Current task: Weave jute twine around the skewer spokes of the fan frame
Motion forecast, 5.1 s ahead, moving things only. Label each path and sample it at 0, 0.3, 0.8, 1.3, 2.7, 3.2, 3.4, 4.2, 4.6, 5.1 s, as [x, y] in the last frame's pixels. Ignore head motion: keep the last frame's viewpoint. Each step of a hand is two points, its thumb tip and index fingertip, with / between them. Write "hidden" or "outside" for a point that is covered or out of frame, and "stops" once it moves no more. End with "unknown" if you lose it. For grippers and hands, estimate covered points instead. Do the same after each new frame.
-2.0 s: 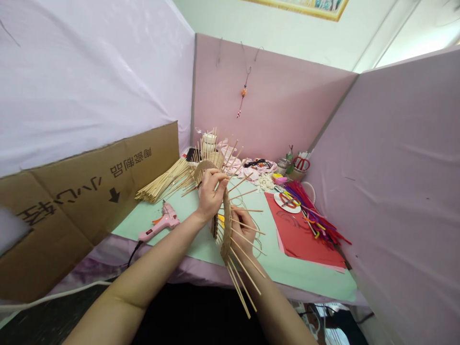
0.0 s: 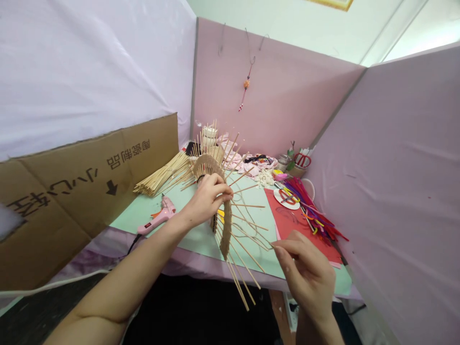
semicircular skewer fan frame: [222, 211] [221, 211] [221, 207] [220, 206] [219, 193] [221, 190] [220, 188] [216, 190] stops
jute twine strand: [256, 237] [249, 229] [251, 226] [243, 216] [248, 231] [254, 248] [253, 250] [258, 237] stops
left hand: [231, 195]/[232, 197] [228, 194]/[231, 197] [232, 210]/[231, 198] [231, 209]/[230, 198] [231, 211]/[232, 213] [234, 209]/[235, 212] [233, 209]/[235, 212] [234, 225]/[235, 211] [234, 237]/[237, 209] [230, 230]/[234, 208]
right hand: [275, 248]/[272, 252] [239, 241]/[246, 255] [232, 238]/[236, 252] [237, 228]/[234, 219] [259, 243]/[255, 246] [271, 278]/[267, 273] [273, 272]/[269, 273] [236, 242]/[237, 252] [235, 245]/[235, 253] [233, 248]/[234, 255]

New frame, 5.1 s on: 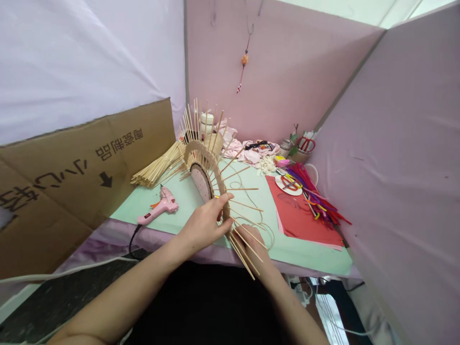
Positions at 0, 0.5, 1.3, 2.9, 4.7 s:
semicircular skewer fan frame: [213, 181] [216, 180] [215, 180] [215, 184] [233, 182]
jute twine strand: [259, 225] [260, 227] [258, 233] [258, 226] [272, 248]
left hand: [229, 218]/[233, 196] [232, 214]/[235, 194] [234, 215]/[235, 194] [224, 225]/[220, 206] [238, 213]/[221, 195]
right hand: [234, 234]/[234, 242] [261, 255]/[257, 257] [251, 254]/[255, 263] [233, 232]/[229, 216] [259, 222]/[254, 209]

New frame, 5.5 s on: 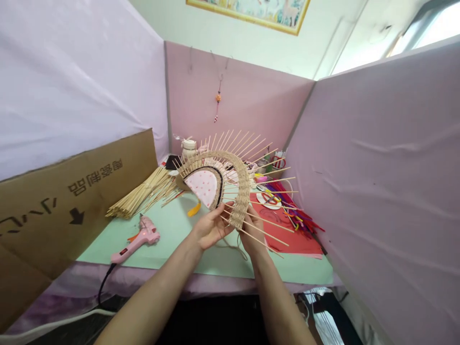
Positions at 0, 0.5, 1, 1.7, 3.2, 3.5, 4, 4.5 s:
semicircular skewer fan frame: [221, 180] [222, 181] [221, 184] [218, 185] [216, 186] stops
jute twine strand: [236, 245] [232, 244] [237, 243] [252, 250] [236, 246] [237, 236] stops
left hand: [226, 205]/[233, 202] [230, 201]/[233, 197] [230, 203]/[232, 204] [228, 204]/[230, 205] [225, 204]/[228, 204] [226, 204]/[230, 206] [226, 205]/[229, 206] [217, 239]/[218, 239]
right hand: [238, 209]/[236, 203] [249, 217]/[248, 217] [246, 226]/[244, 223] [281, 241]/[280, 246] [238, 235]/[239, 233] [248, 232]/[247, 230] [257, 222]/[247, 218] [258, 222]/[247, 223]

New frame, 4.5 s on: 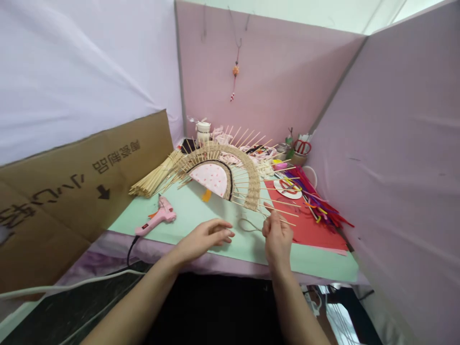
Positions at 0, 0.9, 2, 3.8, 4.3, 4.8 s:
jute twine strand: [249, 224] [251, 224] [258, 223] hidden [253, 224] [259, 224]
pink hot glue gun: [161, 216] [198, 220] [239, 227] [221, 226] [176, 214] [175, 214]
left hand: [229, 223]/[231, 224] [195, 230]/[201, 232] [244, 234]/[244, 238] [220, 231]/[213, 231] [189, 225]/[179, 212] [245, 195]/[249, 197]

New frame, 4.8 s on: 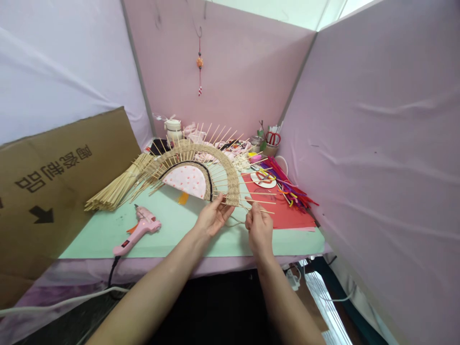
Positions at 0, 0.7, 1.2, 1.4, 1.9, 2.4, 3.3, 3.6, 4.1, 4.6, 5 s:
semicircular skewer fan frame: [206, 172] [203, 172] [204, 172] [204, 172] [204, 174] [204, 176] [203, 179] [202, 179] [200, 180] [200, 182] [201, 184]
jute twine strand: [236, 220] [233, 219] [230, 219] [230, 218] [230, 220] [243, 214] [254, 228] [256, 232] [255, 232] [235, 226] [237, 220]
left hand: [221, 193]/[225, 195] [221, 191]/[223, 193] [223, 192]/[224, 194] [223, 193]/[224, 195] [220, 195]/[227, 196] [219, 200]/[228, 204] [217, 204]/[228, 207] [215, 204]/[226, 206] [213, 206]/[219, 209] [215, 210]/[224, 213] [217, 211]/[228, 216]
right hand: [255, 202]/[246, 199] [240, 211]/[239, 216] [233, 211]/[234, 220] [232, 214]/[234, 223] [234, 215]/[235, 221] [245, 210]/[245, 212] [269, 227]/[267, 229] [273, 231]/[270, 230] [271, 218]/[271, 221] [233, 199]/[237, 210] [233, 202]/[235, 211]

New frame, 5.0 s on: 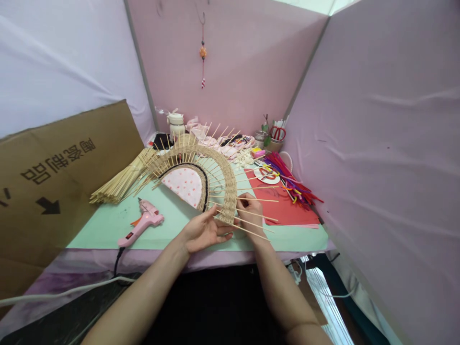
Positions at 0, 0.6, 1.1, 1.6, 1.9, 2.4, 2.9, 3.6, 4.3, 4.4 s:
semicircular skewer fan frame: [203, 178] [201, 181] [200, 182] [199, 181] [199, 181] [200, 182] [200, 183] [198, 185] stops
jute twine strand: [239, 215] [237, 221] [240, 222] [254, 221] [259, 211] [239, 198] [237, 199] [240, 205] [251, 210] [257, 210]
left hand: [218, 206]/[230, 211] [228, 213]/[226, 210] [230, 213]/[233, 212] [229, 213]/[232, 212] [229, 215]/[231, 213] [230, 218]/[231, 218] [232, 221]/[238, 212] [228, 219]/[236, 207] stops
right hand: [235, 197]/[237, 206] [240, 195]/[244, 204] [244, 197]/[249, 206] [264, 214]/[262, 213] [277, 209]/[272, 207] [239, 193]/[246, 202] [236, 192]/[244, 202] [239, 196]/[247, 205] [255, 203]/[254, 205] [262, 206]/[259, 207]

